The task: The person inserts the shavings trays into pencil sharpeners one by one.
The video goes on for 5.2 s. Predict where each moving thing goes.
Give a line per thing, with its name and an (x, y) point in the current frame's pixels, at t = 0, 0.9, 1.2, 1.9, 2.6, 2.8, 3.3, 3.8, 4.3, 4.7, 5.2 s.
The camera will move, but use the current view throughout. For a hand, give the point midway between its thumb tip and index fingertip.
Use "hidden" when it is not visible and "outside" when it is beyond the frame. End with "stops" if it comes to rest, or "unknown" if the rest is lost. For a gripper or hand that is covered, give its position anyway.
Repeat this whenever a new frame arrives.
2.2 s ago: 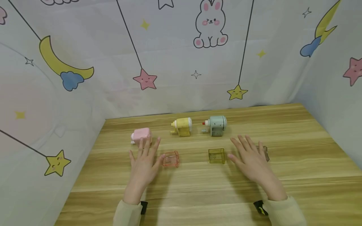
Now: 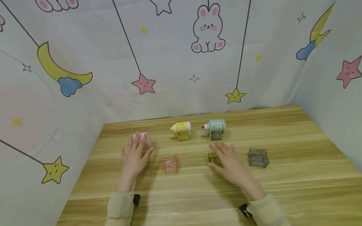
pink pencil sharpener: (142, 139) (142, 139) (142, 139) (142, 139) (142, 139) (142, 139) (142, 140) (142, 141) (143, 142) (145, 146) (147, 149)
right hand: (206, 153) (193, 157) (188, 158) (176, 159) (173, 160) stops

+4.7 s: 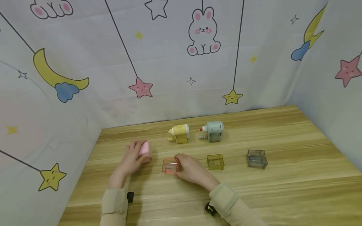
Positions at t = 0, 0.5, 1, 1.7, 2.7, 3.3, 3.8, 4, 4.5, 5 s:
pink pencil sharpener: (142, 149) (144, 153) (147, 156) (151, 160) (155, 162) (158, 164) (160, 164) (161, 164) (162, 164) (164, 164)
left hand: (146, 147) (147, 151) (150, 155) (154, 158) (158, 161) (161, 163) (163, 163) stops

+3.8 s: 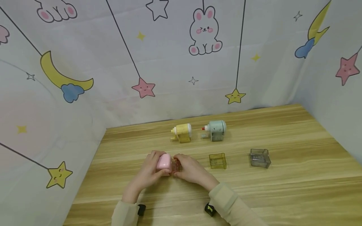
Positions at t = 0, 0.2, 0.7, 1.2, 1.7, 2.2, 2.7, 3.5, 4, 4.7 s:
left hand: (166, 162) (166, 162) (168, 162) (168, 161) (168, 161) (168, 162) (168, 161) (170, 158) (171, 153) (175, 141)
right hand: (171, 164) (171, 165) (170, 165) (171, 165) (170, 165) (169, 165) (168, 165) (171, 162) (175, 162) (182, 160)

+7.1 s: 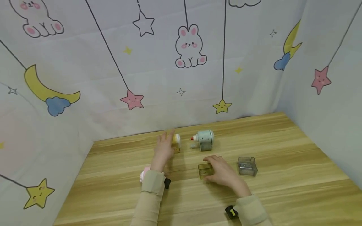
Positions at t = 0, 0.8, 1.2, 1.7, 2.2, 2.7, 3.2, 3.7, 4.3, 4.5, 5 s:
yellow pencil sharpener: (174, 143) (174, 143) (175, 142) (175, 144) (177, 148) (179, 152) (181, 156) (183, 159) (185, 163) (186, 165) (188, 167)
transparent yellow shavings tray: (206, 170) (207, 170) (207, 170) (206, 170) (206, 170) (206, 168) (205, 168) (203, 168) (199, 169) stops
left hand: (172, 138) (172, 138) (173, 139) (172, 141) (175, 145) (177, 149) (179, 153) (181, 157) (184, 159) (185, 161) (187, 164)

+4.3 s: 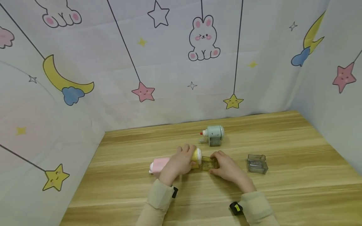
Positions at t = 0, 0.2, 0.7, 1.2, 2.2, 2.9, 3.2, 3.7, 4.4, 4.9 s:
right hand: (206, 163) (205, 163) (204, 164) (200, 165) (200, 164) (199, 164) (198, 163) (197, 163) stops

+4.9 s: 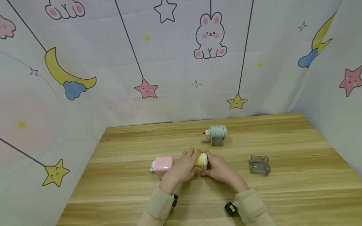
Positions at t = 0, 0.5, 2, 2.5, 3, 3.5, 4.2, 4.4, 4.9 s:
right hand: (197, 163) (198, 164) (221, 156) (232, 154) (238, 159) (244, 160) (248, 164) stops

